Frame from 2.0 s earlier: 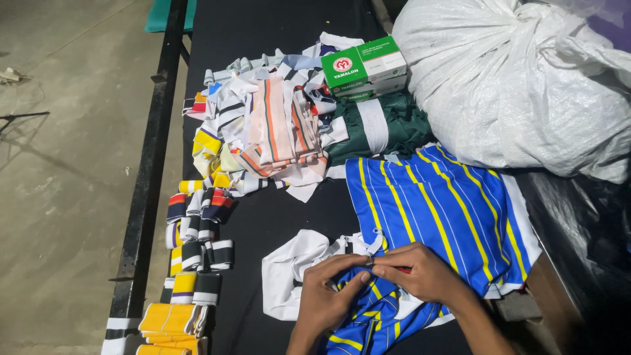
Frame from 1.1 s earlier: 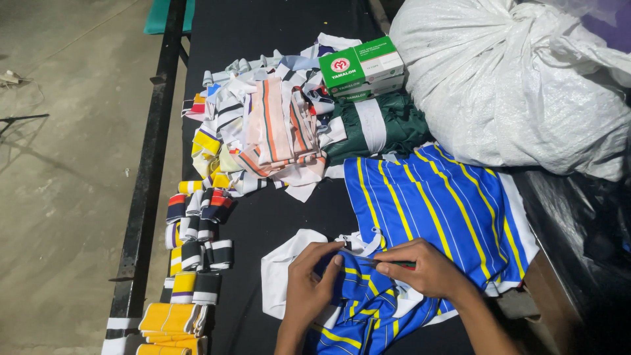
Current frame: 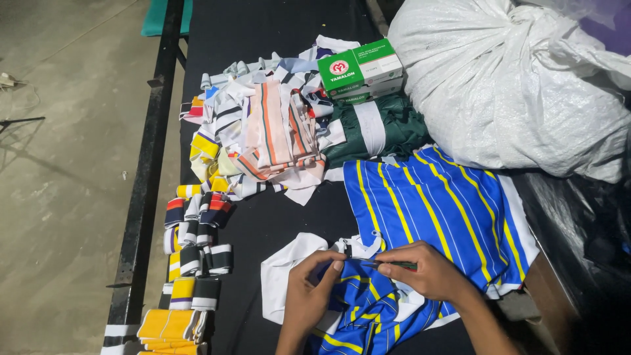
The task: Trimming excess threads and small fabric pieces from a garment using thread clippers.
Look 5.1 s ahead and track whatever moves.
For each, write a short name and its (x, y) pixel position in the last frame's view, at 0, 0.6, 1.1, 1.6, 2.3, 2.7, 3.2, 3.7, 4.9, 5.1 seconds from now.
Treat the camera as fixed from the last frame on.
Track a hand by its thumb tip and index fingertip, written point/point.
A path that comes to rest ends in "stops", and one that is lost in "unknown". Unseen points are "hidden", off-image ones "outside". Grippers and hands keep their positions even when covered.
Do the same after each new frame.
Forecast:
left hand: (341, 261)/(347, 258) (351, 267)/(348, 265) (358, 274)/(358, 262) (365, 283)/(365, 264) (366, 286)/(369, 267) (365, 280)/(370, 272) (348, 281)/(351, 277) (350, 278)/(348, 281) (338, 278)/(362, 285) (344, 270)/(358, 268)
right hand: (380, 270)/(371, 259) (381, 271)/(372, 262) (381, 274)/(372, 264) (378, 277)/(370, 268) (379, 278)/(372, 270) (376, 279)/(367, 263) (379, 281)/(379, 282) (378, 281)/(378, 284) (381, 268)/(386, 272) (380, 267)/(384, 270)

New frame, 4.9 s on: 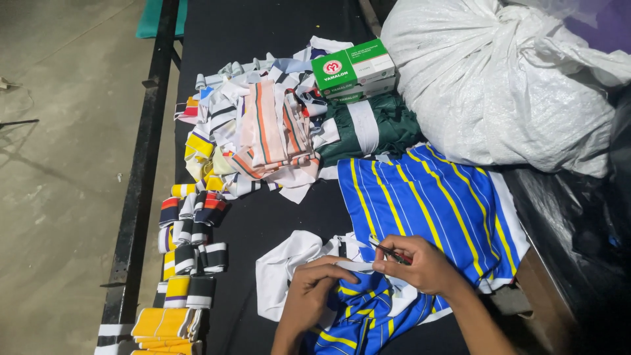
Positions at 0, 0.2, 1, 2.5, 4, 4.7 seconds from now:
red and black thread clippers: (390, 252) (389, 253) (421, 229) (387, 264) stops
left hand: (332, 275)/(355, 281) (337, 267)/(352, 264) (342, 263)/(344, 259) (358, 272)/(360, 258) (361, 275)/(365, 261) (362, 275)/(365, 261)
right hand: (374, 264)/(379, 268) (373, 263)/(377, 267) (403, 232)/(402, 231) (371, 274)/(364, 261) (372, 276)/(364, 265) (371, 276)/(363, 267)

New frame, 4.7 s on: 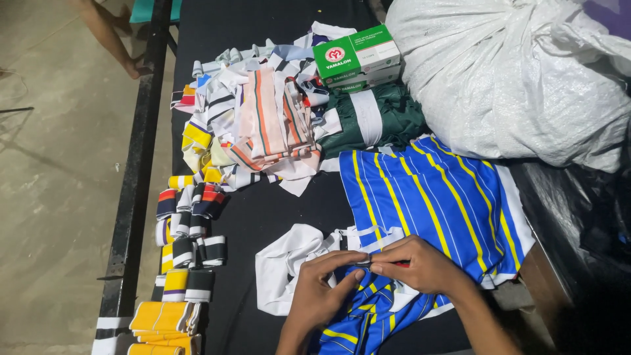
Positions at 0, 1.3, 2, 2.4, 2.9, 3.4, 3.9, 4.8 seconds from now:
red and black thread clippers: (390, 262) (392, 246) (385, 249) (393, 246) (391, 250) (391, 247) (388, 244) (390, 259)
left hand: (364, 272)/(367, 257) (362, 266)/(371, 260) (352, 264)/(359, 257) (349, 264)/(353, 252) (353, 268)/(361, 263) (364, 274)/(365, 273) (358, 273)/(364, 271) (342, 256)/(344, 249)
right hand: (373, 271)/(364, 262) (375, 263)/(365, 255) (362, 265)/(364, 263) (377, 260)/(378, 263) (383, 267)/(388, 269) (377, 260)/(378, 264) (372, 255)/(373, 259) (377, 265)/(364, 255)

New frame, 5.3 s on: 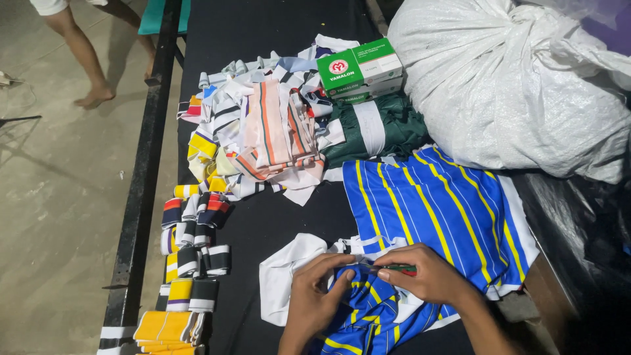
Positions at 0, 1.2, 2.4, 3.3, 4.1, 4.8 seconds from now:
left hand: (353, 270)/(355, 259) (358, 276)/(363, 264) (357, 275)/(362, 264) (359, 275)/(361, 268) (364, 279)/(368, 269) (364, 279)/(367, 268)

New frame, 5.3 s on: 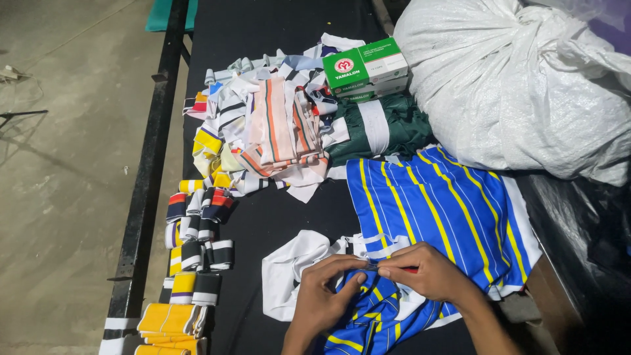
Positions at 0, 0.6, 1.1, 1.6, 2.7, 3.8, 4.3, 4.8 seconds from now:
left hand: (365, 275)/(368, 264) (368, 275)/(372, 265) (367, 275)/(370, 264) (371, 278)/(375, 266) (375, 280)/(377, 267) (373, 279)/(375, 265) (363, 270)/(366, 252) (350, 270)/(344, 271)
right hand: (381, 275)/(373, 267) (378, 275)/(370, 267) (381, 273)/(374, 267) (379, 276)/(371, 270) (378, 276)/(376, 280) (384, 276)/(375, 272) (377, 266)/(380, 267) (385, 268)/(388, 272)

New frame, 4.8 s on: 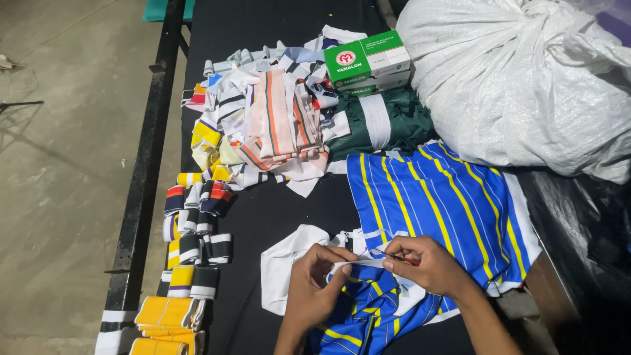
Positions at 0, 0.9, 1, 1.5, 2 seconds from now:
left hand: (349, 265)/(343, 265) (352, 261)/(354, 252) (354, 261)/(355, 251) (358, 264)/(360, 255) (365, 266)/(367, 258)
right hand: (384, 263)/(386, 267) (385, 263)/(372, 256) (382, 269)/(370, 262) stops

